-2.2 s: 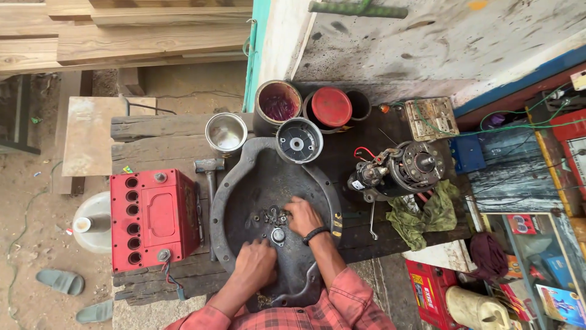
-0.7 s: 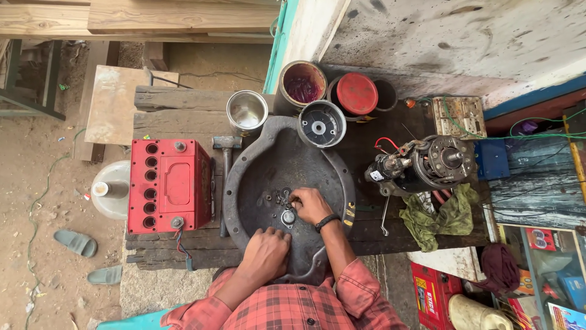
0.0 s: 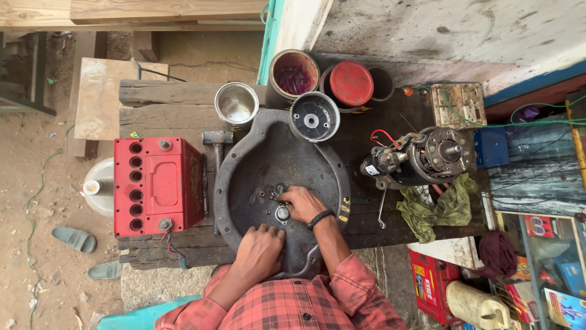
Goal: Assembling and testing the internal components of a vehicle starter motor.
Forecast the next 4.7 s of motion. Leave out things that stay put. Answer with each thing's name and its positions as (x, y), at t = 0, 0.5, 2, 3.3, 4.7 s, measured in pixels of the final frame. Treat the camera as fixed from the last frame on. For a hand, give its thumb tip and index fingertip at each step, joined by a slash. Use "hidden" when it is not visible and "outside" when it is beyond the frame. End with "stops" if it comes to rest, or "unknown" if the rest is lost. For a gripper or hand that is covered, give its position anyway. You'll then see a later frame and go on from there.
starter motor: (421, 158) (421, 158) (421, 158) (470, 134) (477, 173)
left hand: (277, 250)/(277, 239) (279, 252)/(280, 236) (298, 230)/(298, 214) (405, 154)/(379, 141) (395, 176)/(384, 187)
right hand: (289, 206)/(279, 198) (286, 205)/(282, 200) (319, 255)/(313, 252) (406, 144)/(388, 143) (428, 174)/(404, 173)

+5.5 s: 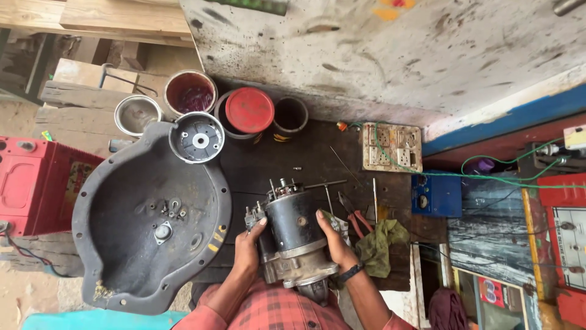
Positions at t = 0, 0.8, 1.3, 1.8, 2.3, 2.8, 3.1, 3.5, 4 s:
small metal screw: hidden hidden hidden hidden hidden hidden hidden (281, 303) (271, 285)
left hand: (261, 221)/(268, 224) (260, 221)/(270, 239) (258, 222)/(263, 240) (260, 235)/(264, 249) (264, 241)/(271, 246) (268, 247)/(271, 249) (267, 244)/(271, 246) stops
right hand: (323, 215)/(315, 211) (326, 221)/(309, 218) (329, 227)/(313, 222) (329, 228)/(314, 225) (342, 273)/(333, 263) (351, 322)/(351, 313) outside (278, 311)/(280, 308) (275, 292)/(275, 286)

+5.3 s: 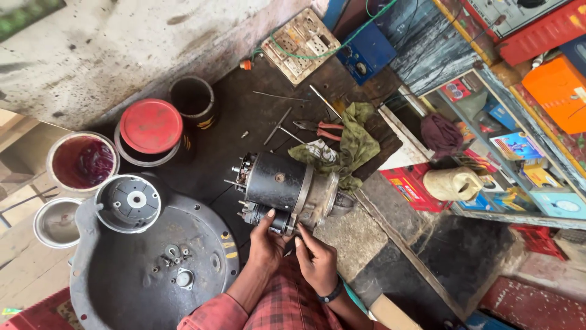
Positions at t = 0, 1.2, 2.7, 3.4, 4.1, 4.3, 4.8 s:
left hand: (271, 212)/(280, 211) (266, 212)/(272, 215) (252, 213)/(268, 216) (260, 214)/(269, 213) (264, 216)/(272, 216) (263, 217)/(274, 216) (274, 217)/(283, 215)
right hand: (298, 238)/(299, 223) (291, 242)/(284, 227) (303, 247)/(288, 229) (302, 248)/(288, 230) (297, 233)/(293, 223) (296, 233)/(293, 224) (303, 231)/(301, 223)

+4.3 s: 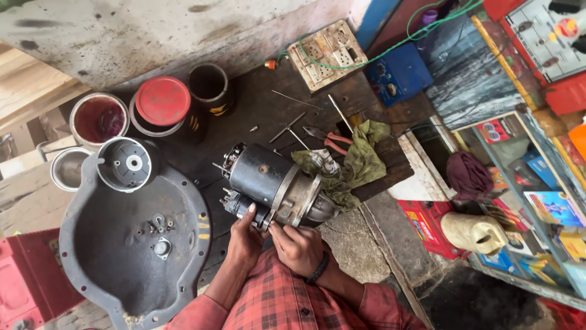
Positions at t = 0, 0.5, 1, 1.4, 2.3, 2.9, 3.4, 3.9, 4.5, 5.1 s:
left hand: (251, 208)/(261, 210) (260, 211)/(271, 211) (264, 215)/(269, 216) (266, 215)/(270, 216) (268, 215)/(272, 215) (267, 216)/(272, 216) (267, 218)/(273, 220) (268, 219)/(270, 217) stops
right hand: (273, 231)/(272, 221) (282, 230)/(281, 222) (282, 235)/(280, 226) (283, 232)/(283, 221) (284, 233)/(283, 226) (285, 234)/(286, 228) (287, 238)/(285, 232) (286, 240)/(285, 234) (287, 238)/(284, 229) (286, 238)/(283, 228)

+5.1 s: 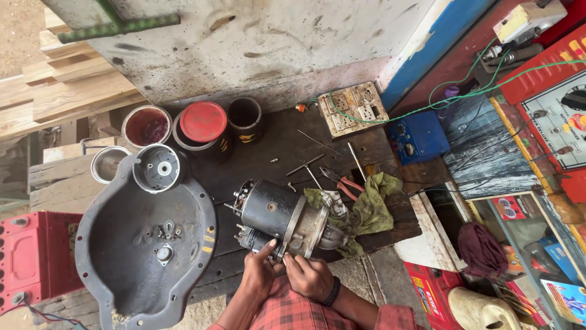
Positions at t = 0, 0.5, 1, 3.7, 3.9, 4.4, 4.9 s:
left hand: (273, 242)/(276, 241) (273, 242)/(276, 243) (272, 242)/(277, 242) (267, 250)/(269, 244) (268, 243)/(272, 236) (266, 248)/(271, 235) (257, 241)/(267, 230)
right hand: (287, 265)/(287, 254) (289, 264)/(287, 254) (287, 262)/(288, 254) (274, 202)/(285, 205) (297, 185)/(297, 193) (321, 173)/(314, 170) (305, 169)/(297, 159)

